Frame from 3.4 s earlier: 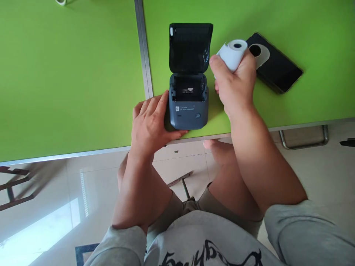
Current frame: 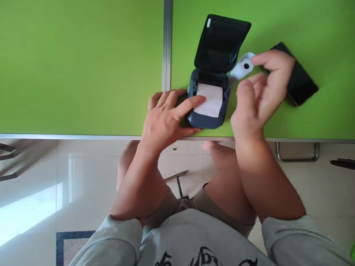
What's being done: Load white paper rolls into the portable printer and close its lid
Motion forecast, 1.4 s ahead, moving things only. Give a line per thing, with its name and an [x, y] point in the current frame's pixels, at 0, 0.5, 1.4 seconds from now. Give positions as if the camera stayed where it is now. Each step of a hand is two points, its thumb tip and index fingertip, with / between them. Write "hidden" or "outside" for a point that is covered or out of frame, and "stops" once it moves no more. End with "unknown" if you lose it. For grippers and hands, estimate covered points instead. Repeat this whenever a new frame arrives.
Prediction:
white paper roll with wide core: [209, 98] [210, 109] [207, 107]
left hand: [197, 128]/[201, 98] [197, 127]/[202, 102] [201, 128]/[196, 87]
right hand: [244, 88]/[246, 63] [260, 66]/[257, 51] [215, 88]/[238, 103]

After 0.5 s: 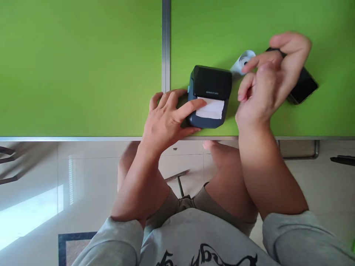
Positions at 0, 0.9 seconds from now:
left hand: [198, 127]/[202, 101] [201, 128]/[195, 86]
right hand: [260, 64]/[256, 49] [215, 87]/[238, 101]

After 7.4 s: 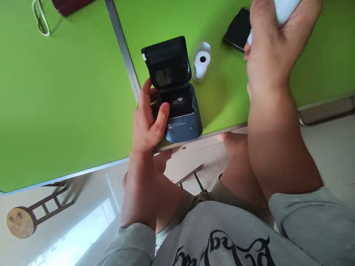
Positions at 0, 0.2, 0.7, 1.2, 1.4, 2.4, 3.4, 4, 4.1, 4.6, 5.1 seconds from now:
white paper roll with narrow core: [201, 62] [201, 62] [201, 62] [201, 62] [200, 61] [202, 82] [201, 78] [199, 74] [199, 71] [199, 74] [198, 69]
white paper roll with wide core: hidden [248, 26] [227, 48] [230, 45] stops

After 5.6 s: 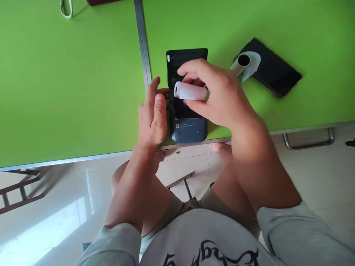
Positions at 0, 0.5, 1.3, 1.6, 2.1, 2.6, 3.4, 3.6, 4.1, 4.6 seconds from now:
white paper roll with narrow core: [190, 92] [188, 99] [184, 112] [186, 112] [189, 116] [191, 127] stops
left hand: [159, 96]/[164, 77] [162, 97]/[171, 81] [184, 113]/[177, 83] [188, 117]/[177, 81] [187, 125]/[171, 79] [189, 125]/[172, 76] [186, 108]/[179, 90] [186, 108]/[181, 91] [186, 137]/[175, 98] [189, 151]/[174, 106]
right hand: [190, 99]/[178, 84] [193, 100]/[187, 102] [193, 121]/[193, 125] [191, 129]/[195, 133] [206, 83]/[214, 64] [213, 71]/[218, 75] [189, 105]/[218, 99] [188, 105]/[219, 99] [193, 93]/[215, 105] [190, 93]/[215, 105]

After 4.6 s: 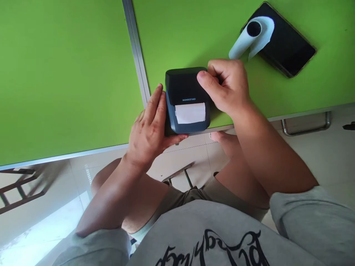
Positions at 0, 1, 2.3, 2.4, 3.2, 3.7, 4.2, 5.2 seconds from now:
white paper roll with narrow core: [190, 113] [190, 113] [190, 113] [190, 113] [190, 113] [190, 113] [190, 113] [253, 19]
left hand: [190, 141]/[170, 90] [192, 136]/[174, 88] [162, 111]/[159, 110] [164, 110]/[160, 110] [151, 94]/[146, 116] [174, 88]/[152, 111] [176, 90]/[158, 113] [145, 83]/[157, 115]
right hand: [189, 72]/[218, 88] [197, 75]/[194, 54] [193, 79]/[195, 65] [194, 79]/[195, 65] [196, 106]/[190, 68] [197, 57]/[197, 46] unknown

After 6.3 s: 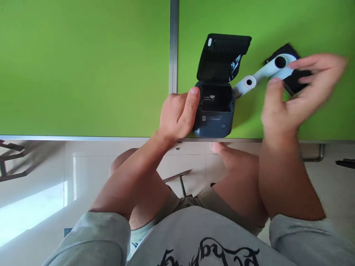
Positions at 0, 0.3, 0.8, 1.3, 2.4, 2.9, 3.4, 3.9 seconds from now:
white paper roll with wide core: [274, 67] [274, 67] [279, 67] [227, 96] [221, 91] [220, 97] [223, 94] [223, 92]
left hand: [203, 89]/[186, 116] [203, 88]/[185, 115] [202, 87]/[184, 114] [202, 89]/[185, 116] [203, 89]/[185, 115] [224, 114]/[218, 83] [223, 111]/[213, 87] [215, 100]/[218, 87]
right hand: [263, 88]/[287, 67] [249, 80]/[288, 50] [267, 68]/[293, 60] [219, 104]/[222, 81] [225, 94]/[222, 99] [226, 104]/[226, 105] [222, 101]/[225, 102] [219, 99]/[218, 96]

